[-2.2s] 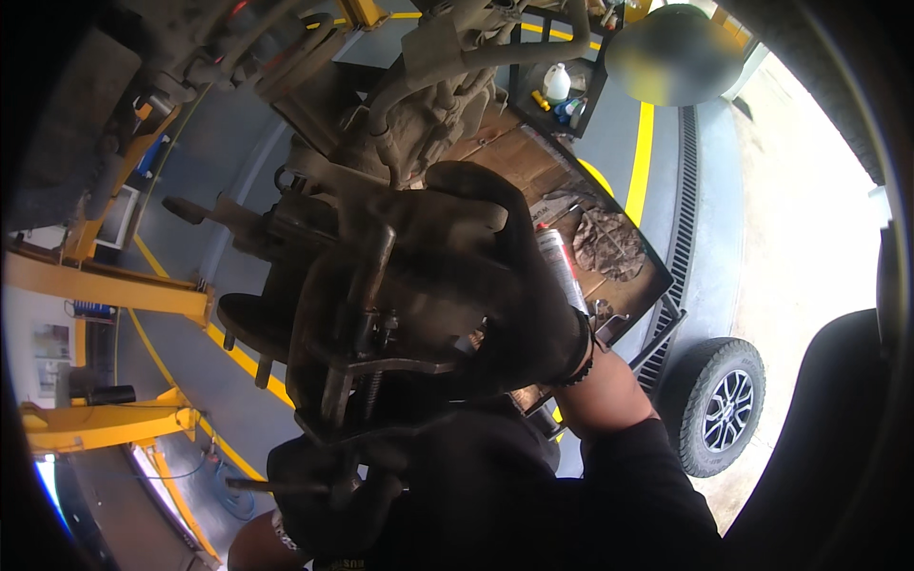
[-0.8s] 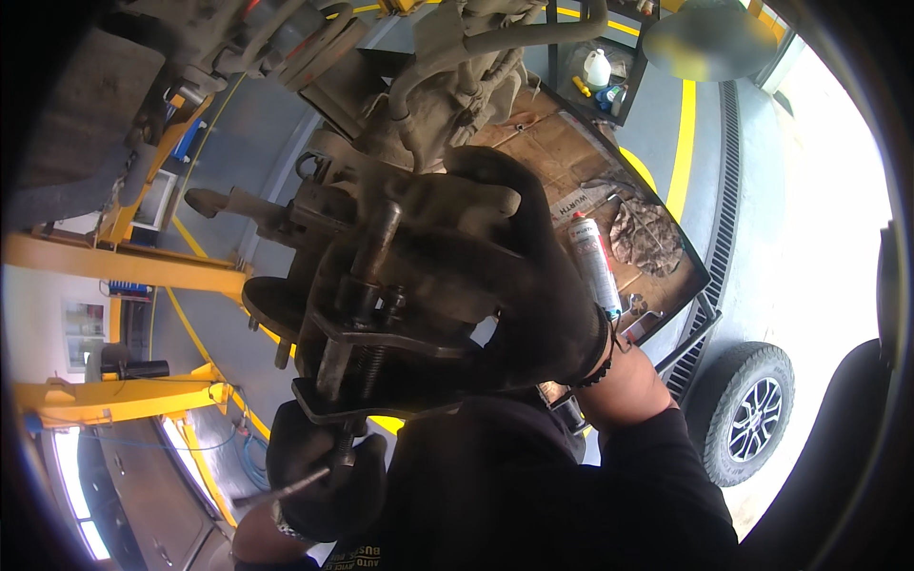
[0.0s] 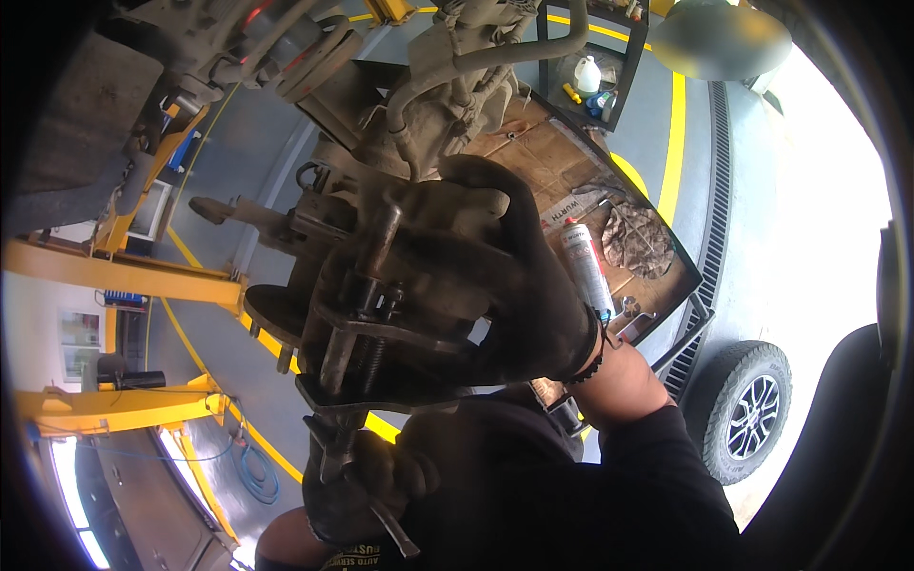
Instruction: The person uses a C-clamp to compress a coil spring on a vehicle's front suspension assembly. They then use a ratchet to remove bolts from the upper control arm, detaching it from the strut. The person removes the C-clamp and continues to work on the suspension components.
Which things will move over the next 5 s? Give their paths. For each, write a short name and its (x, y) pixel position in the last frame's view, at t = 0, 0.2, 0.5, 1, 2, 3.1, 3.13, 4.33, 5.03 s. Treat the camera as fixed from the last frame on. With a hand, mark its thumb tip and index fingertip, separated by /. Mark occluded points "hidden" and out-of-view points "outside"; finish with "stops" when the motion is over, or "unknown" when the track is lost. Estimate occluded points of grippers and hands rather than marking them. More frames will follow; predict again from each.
metal screw clamp with T-handle: (363, 354) (366, 354) (371, 354) (389, 345) (438, 337) (398, 360) (396, 361) (442, 328) (446, 313)
left hand: (340, 461)/(354, 449) (374, 458)/(357, 430) (363, 448)/(363, 427) (375, 447)/(367, 419) (417, 425)/(394, 375) (308, 414)/(237, 407) (306, 420)/(242, 413) (421, 451)/(398, 419) (431, 487)/(428, 450)
right hand: (429, 335)/(401, 241) (430, 334)/(401, 240) (430, 335)/(404, 235) (432, 330)/(407, 244) (473, 293)/(460, 215) (448, 313)/(449, 214) (450, 311)/(451, 212) (480, 283)/(480, 208) (472, 285)/(467, 210)

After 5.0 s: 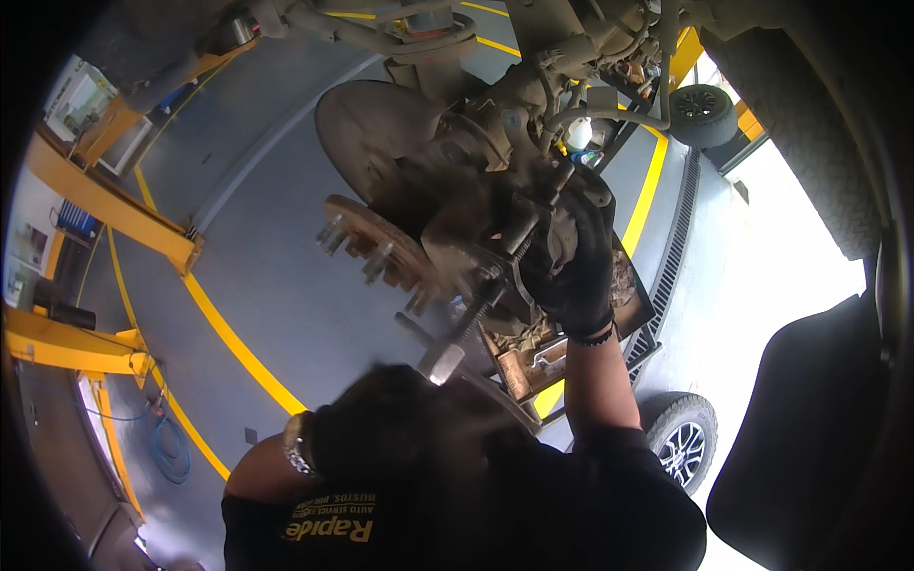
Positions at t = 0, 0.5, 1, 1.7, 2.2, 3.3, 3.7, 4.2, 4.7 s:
metal screw clamp with T-handle: (503, 271) (501, 275) (491, 277) (527, 242) (458, 255) (483, 289) (492, 279) (496, 277) (494, 266)
left hand: (450, 441)/(461, 395) (473, 370)/(417, 289) (424, 303)/(458, 348) (503, 290)/(493, 195) (381, 255)/(428, 199) (575, 237)/(515, 235) (502, 241)/(498, 208) (450, 385)/(478, 364) (350, 324)/(291, 270)
right hand: (518, 258)/(548, 195) (516, 257)/(560, 197) (545, 246)/(570, 191) (533, 248)/(574, 196) (511, 262)/(563, 183) (512, 248)/(562, 189) (526, 243)/(575, 182) (524, 262)/(571, 202) (518, 265)/(571, 210)

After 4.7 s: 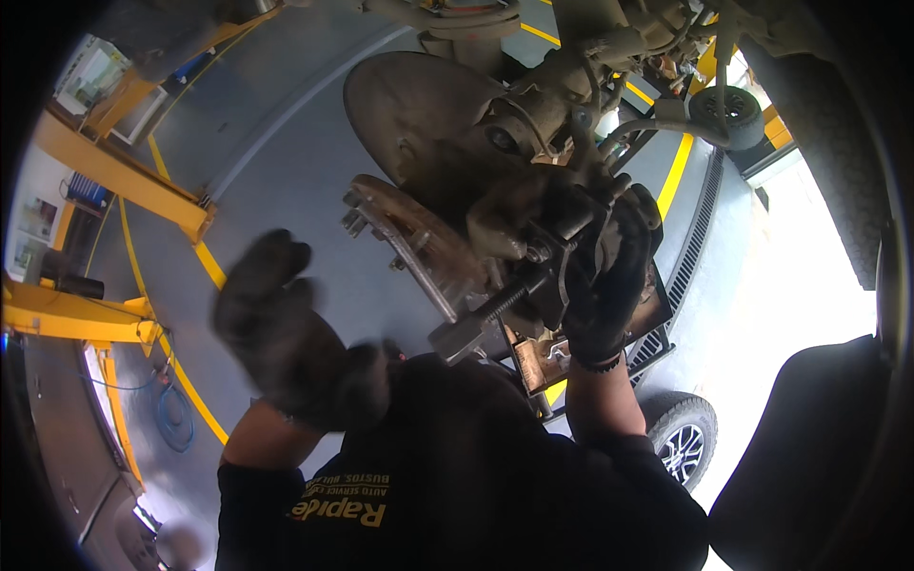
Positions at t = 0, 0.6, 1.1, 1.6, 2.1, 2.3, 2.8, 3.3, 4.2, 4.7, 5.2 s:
metal screw clamp with T-handle: (540, 268) (520, 253) (534, 267) (552, 275) (551, 273) (553, 269) (549, 272) (553, 275) (504, 283) (546, 278) (573, 274)
left hand: (375, 323)/(309, 266) (469, 399)/(496, 377) (433, 335)/(418, 292) (455, 388)/(477, 306) (490, 366)/(503, 301) (485, 365)/(502, 323) (498, 369)/(490, 362) (494, 355)/(499, 358) (437, 350)/(436, 322) (491, 371)/(497, 342) (529, 413)/(544, 363)
right hand: (550, 257)/(610, 204) (544, 245)/(598, 195) (550, 255)/(603, 203) (579, 243)/(613, 191) (552, 257)/(607, 201) (574, 248)/(611, 191) (564, 248)/(606, 198) (559, 256)/(607, 202) (531, 265)/(590, 203) (555, 252)/(607, 199) (581, 258)/(618, 204)

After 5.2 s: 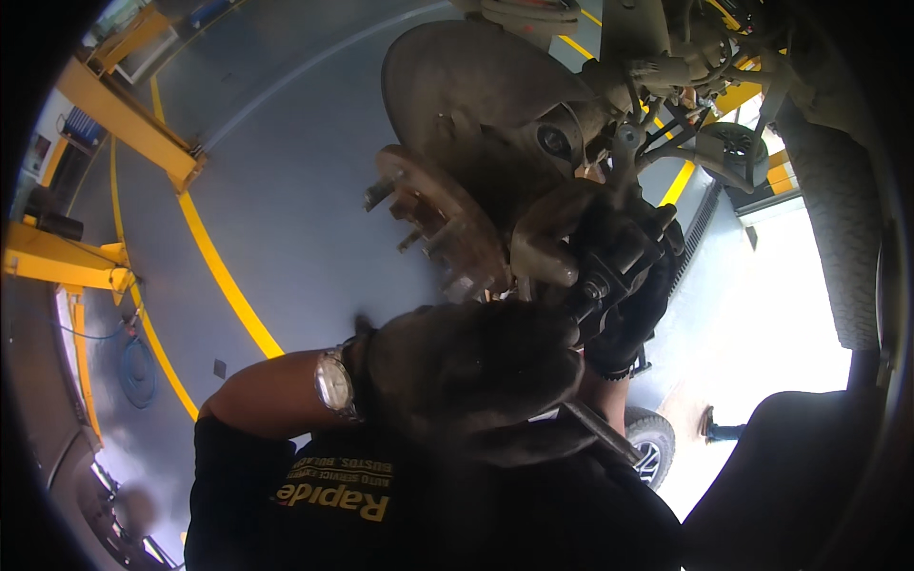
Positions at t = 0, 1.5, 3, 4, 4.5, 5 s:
metal screw clamp with T-handle: (600, 288) (607, 299) (656, 395) (612, 373) (578, 372) (518, 355)
left hand: (531, 420)/(563, 373) (531, 402)/(583, 379) (600, 458)/(616, 457) (566, 492)/(602, 447) (572, 397)/(573, 308) (536, 357)/(509, 277)
right hand: (595, 270)/(640, 225) (590, 279)/(640, 238) (650, 330)/(684, 296) (592, 340)/(664, 294) (593, 351)/(661, 295) (633, 385)/(690, 316)

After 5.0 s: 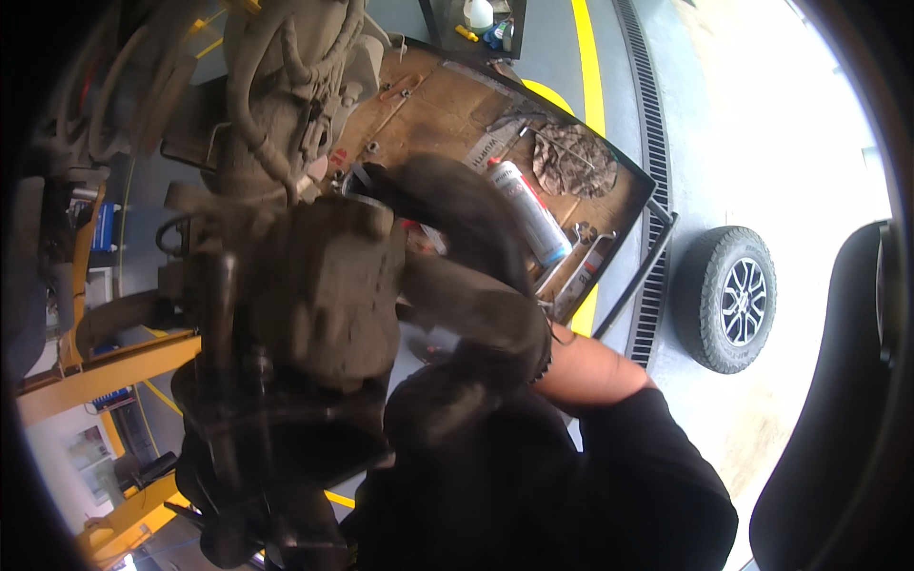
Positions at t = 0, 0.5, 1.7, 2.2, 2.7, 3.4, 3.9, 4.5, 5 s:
metal screw clamp with T-handle: (264, 421) (261, 459) (253, 493) (250, 485) (263, 461) (262, 451) (266, 446) (283, 407) (281, 390)
left hand: (266, 421)/(225, 367) (250, 375)/(211, 324) (266, 417)/(209, 366) (262, 426)/(199, 372) (276, 436)/(195, 374) (333, 501)/(222, 470) (299, 472)/(146, 473) (297, 483)/(230, 439) (319, 488)/(310, 467)
right hand: (389, 396)/(381, 242) (416, 211)/(393, 230) (385, 294)/(338, 279) (367, 271)/(323, 282) (414, 222)/(353, 208) (388, 393)/(448, 188) (331, 346)/(404, 156) (341, 369)/(406, 165) (337, 365)/(411, 159)

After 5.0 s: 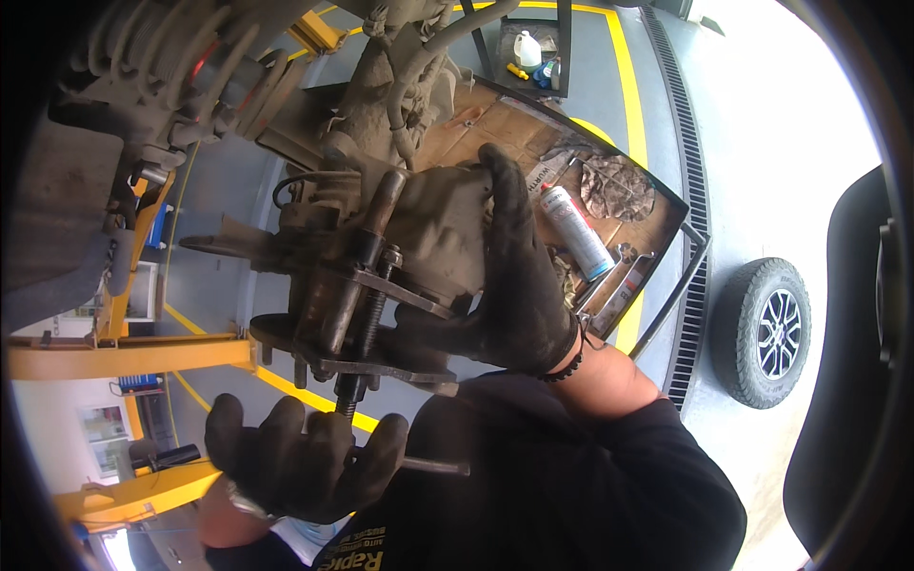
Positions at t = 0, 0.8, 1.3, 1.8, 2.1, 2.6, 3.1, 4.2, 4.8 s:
left hand: (378, 445)/(377, 415) (347, 408)/(303, 353) (324, 404)/(276, 396) (352, 437)/(328, 407) (380, 442)/(387, 430) (379, 469)/(358, 426) (379, 443)/(387, 470) (334, 432)/(339, 409) (488, 518)/(440, 468)
right hand: (410, 331)/(494, 149) (412, 328)/(487, 150) (408, 327)/(483, 149) (414, 312)/(489, 145) (412, 310)/(488, 147) (411, 302)/(490, 136) (415, 308)/(487, 143) (401, 312)/(483, 149) (410, 305)/(485, 142)

